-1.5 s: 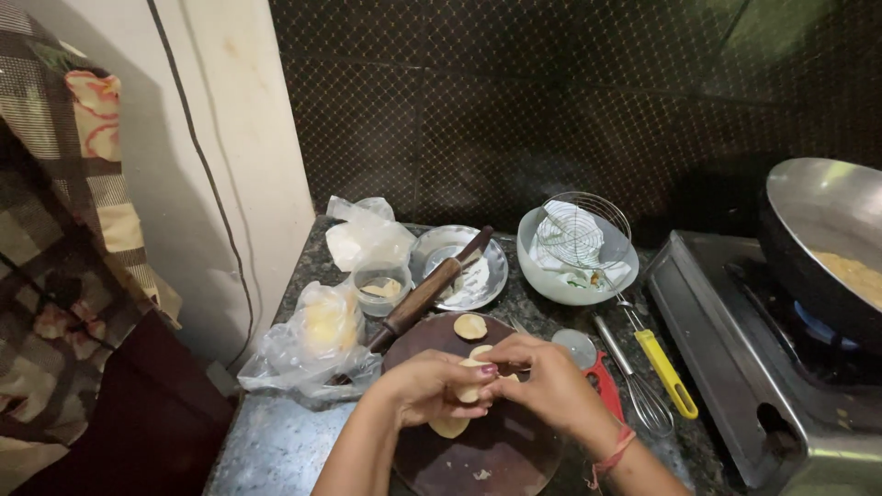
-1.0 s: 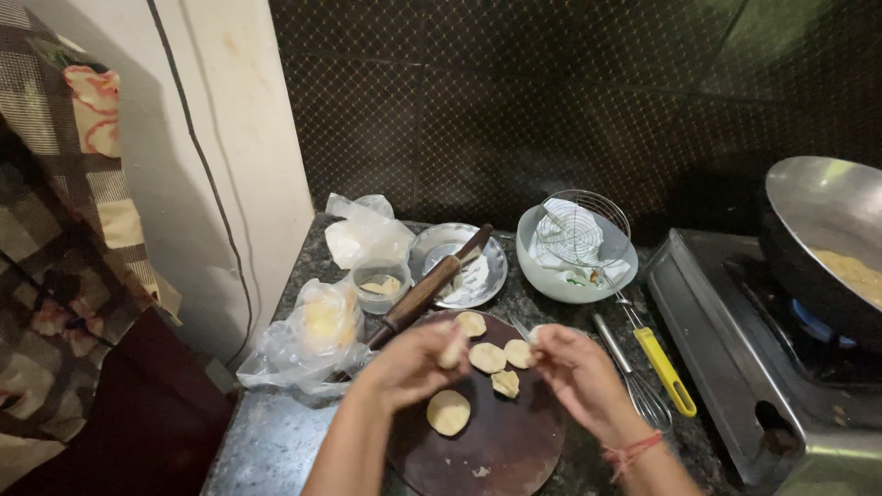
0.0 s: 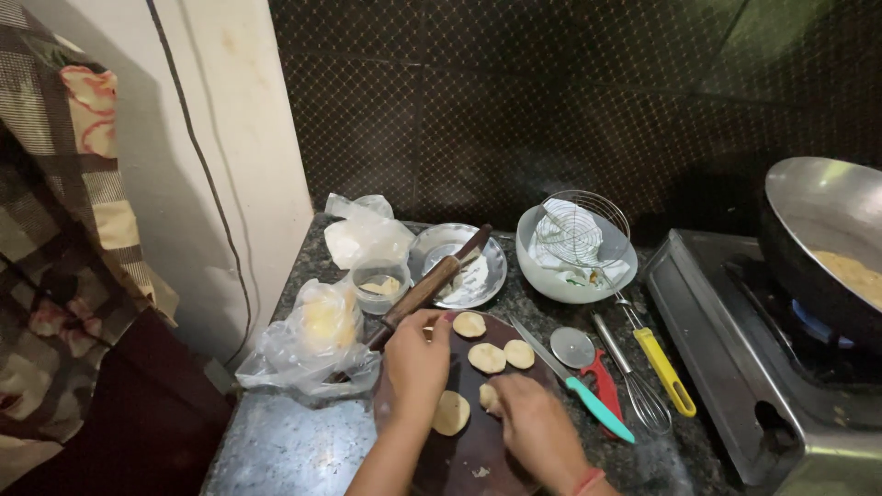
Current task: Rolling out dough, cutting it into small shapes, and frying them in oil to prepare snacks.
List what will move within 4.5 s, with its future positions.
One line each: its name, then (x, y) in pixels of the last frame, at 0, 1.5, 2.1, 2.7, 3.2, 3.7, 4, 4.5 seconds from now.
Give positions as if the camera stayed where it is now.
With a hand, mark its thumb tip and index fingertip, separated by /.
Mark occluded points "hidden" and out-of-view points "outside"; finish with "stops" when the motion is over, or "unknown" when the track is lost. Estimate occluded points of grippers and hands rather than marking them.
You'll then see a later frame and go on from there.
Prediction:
small dough piece: (489, 398) hidden hidden (483, 369) (446, 382) hidden hidden hidden
left hand: (446, 316)/(443, 314) (541, 281)/(614, 277) (520, 334)/(561, 367) (381, 298)/(460, 293) (402, 340)/(405, 332) (434, 286)/(455, 270) (457, 288)/(539, 265) (461, 297)/(505, 341)
right hand: (495, 407)/(494, 387) (512, 321)/(493, 222) (446, 470)/(412, 312) (485, 375)/(469, 346) (424, 343)/(429, 314) (404, 311)/(409, 282) (405, 369)/(378, 285) (388, 420)/(357, 300)

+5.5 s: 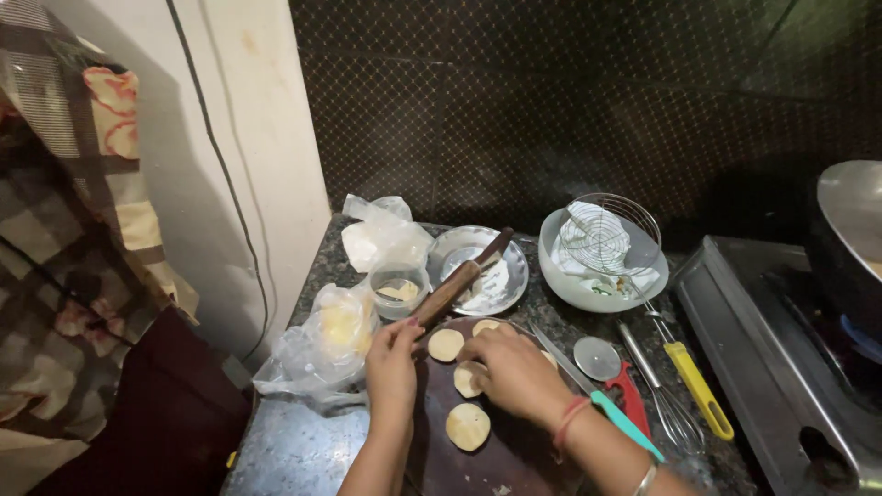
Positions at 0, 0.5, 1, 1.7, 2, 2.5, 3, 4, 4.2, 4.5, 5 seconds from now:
small dough piece: (469, 380) (505, 313) (515, 333) (513, 331) stops
small dough disc: (467, 426) (469, 425) (466, 374) (472, 377) (473, 355) (427, 363) (432, 368) stops
left hand: (408, 326)/(415, 324) (471, 424)/(443, 405) (473, 383)/(454, 361) (480, 360)/(490, 359) (481, 345)/(488, 345) (436, 358)/(427, 350) (428, 353)/(420, 350) (508, 305)/(545, 292) (480, 295)/(561, 283) (515, 279)/(568, 250) (523, 241)/(603, 220)
right hand: (470, 379)/(466, 361) (500, 323)/(510, 302) (527, 331)/(530, 314) (486, 378)/(479, 353) (496, 355)/(496, 348) (536, 356)/(546, 356) (528, 363)/(542, 343) (501, 333)/(501, 288) (462, 393)/(446, 301) (485, 365)/(475, 268) (497, 376)/(479, 257)

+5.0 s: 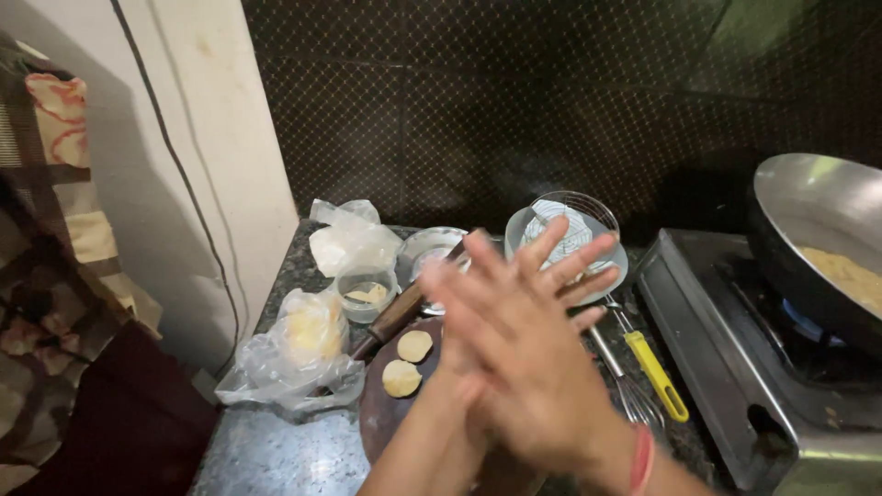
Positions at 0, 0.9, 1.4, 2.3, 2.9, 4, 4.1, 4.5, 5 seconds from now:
wire skimmer with yellow handle: (613, 304) (613, 304) (613, 304) (613, 304) (613, 304) (613, 304) (613, 304) (613, 304) (630, 281)
small dough disc: (415, 346) (415, 346) (415, 346) (422, 324) stops
small dough disc: (401, 378) (401, 378) (412, 372) (401, 345) (408, 351) (405, 345) (404, 345) (399, 351) (393, 360)
small dough disc: hidden (498, 359) (515, 353) hidden hidden (501, 348) (485, 347) (485, 352) hidden
small dough disc: (477, 364) (477, 364) (477, 364) (477, 364) (470, 360) (443, 348) (443, 348) (443, 348) hidden
left hand: (487, 246)/(563, 222) (458, 260)/(559, 286) (424, 356)/(378, 341) (415, 357)/(398, 330) (406, 324)/(411, 327) (405, 341)/(404, 321) (403, 342)/(403, 319) (405, 343)/(404, 327) (493, 291)/(487, 269)
right hand: (456, 377)/(440, 264) (532, 312)/(499, 238) (516, 354)/(517, 335) (430, 329)/(429, 311) (469, 368)/(485, 350) (502, 365)/(508, 338) (486, 362)/(492, 333) (572, 316)/(592, 285) (638, 299)/(646, 282)

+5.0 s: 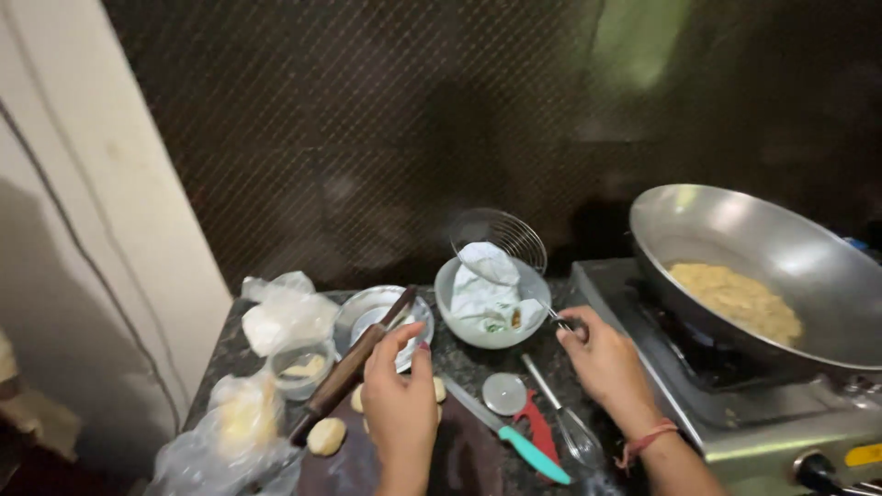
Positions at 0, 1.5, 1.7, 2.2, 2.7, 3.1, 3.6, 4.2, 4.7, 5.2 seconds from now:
wire skimmer with yellow handle: (554, 317) (866, 282) (868, 282) outside (877, 280) (857, 248) outside (856, 263) (839, 274) (880, 259)
left hand: (422, 349)/(415, 327) (629, 241)/(595, 235) (628, 243)/(592, 239) (629, 255)/(588, 247) (625, 254)/(585, 258) (614, 263)/(576, 265) (626, 256)/(585, 263) (617, 265)/(580, 269) (610, 266)/(576, 274) (607, 270)/(575, 274)
right hand: (562, 334)/(569, 316) outside/(867, 272) outside/(878, 277) outside outside outside/(865, 247) outside outside/(854, 259) (865, 282)/(836, 272) outside

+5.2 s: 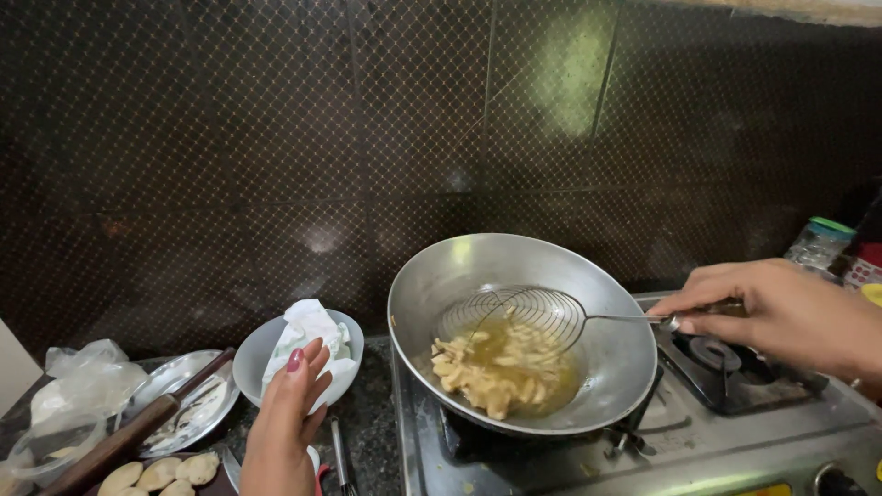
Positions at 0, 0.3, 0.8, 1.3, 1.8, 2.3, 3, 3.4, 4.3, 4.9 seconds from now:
wire skimmer with yellow handle: (634, 318) (622, 333) (637, 319) (627, 289) (644, 307) (674, 296) (624, 282) (624, 302) (593, 285) (668, 276)
left hand: (290, 351)/(313, 344) (291, 345)/(313, 347) (295, 350)/(316, 345) (299, 342)/(317, 345) (296, 353)/(315, 351) (301, 348)/(318, 350) (309, 356)/(326, 346) (316, 346)/(331, 348) (317, 351)/(334, 355) (321, 360)/(335, 353)
right hand: (674, 331)/(653, 319) (673, 347)/(647, 333) (666, 332)/(650, 319) (650, 302)/(630, 285) (706, 310)/(650, 299) (744, 305)/(691, 291) (687, 303)/(617, 274) (697, 316)/(618, 292) (645, 306)/(594, 278) (744, 295)/(681, 276)

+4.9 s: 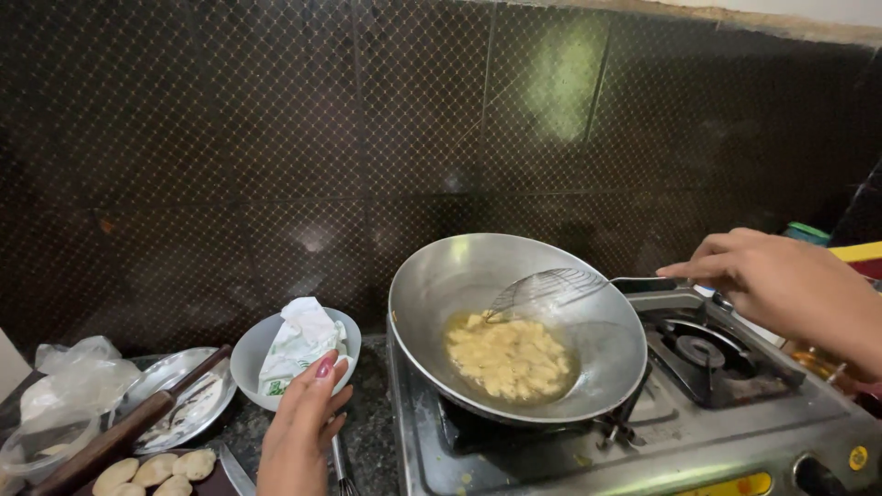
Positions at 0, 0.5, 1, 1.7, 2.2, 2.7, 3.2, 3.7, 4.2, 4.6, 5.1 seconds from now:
wire skimmer with yellow handle: (655, 280) (658, 276) (674, 276) (661, 275) (667, 265) (358, 350) (364, 381) (304, 396) stops
small dough disc: hidden hidden hidden outside outside outside outside outside outside outside (143, 490)
small dough disc: (127, 492) (127, 492) (127, 492) (127, 492) (127, 492) (127, 492) (127, 492) (127, 492) outside outside outside
left hand: (318, 361)/(330, 355) (319, 362)/(332, 352) (310, 366)/(327, 351) (211, 405)/(246, 367) (99, 424)/(156, 381) outside/(44, 417) outside outside/(80, 485) outside/(80, 485) outside/(127, 471) (126, 486)/(190, 467)
right hand: (726, 298)/(667, 280) (722, 305)/(665, 272) (758, 308)/(692, 271) (749, 305)/(687, 276) (715, 296)/(668, 255) (387, 374)/(378, 343) (360, 400)/(371, 365) (179, 477)/(180, 445) outside outside/(159, 487) outside

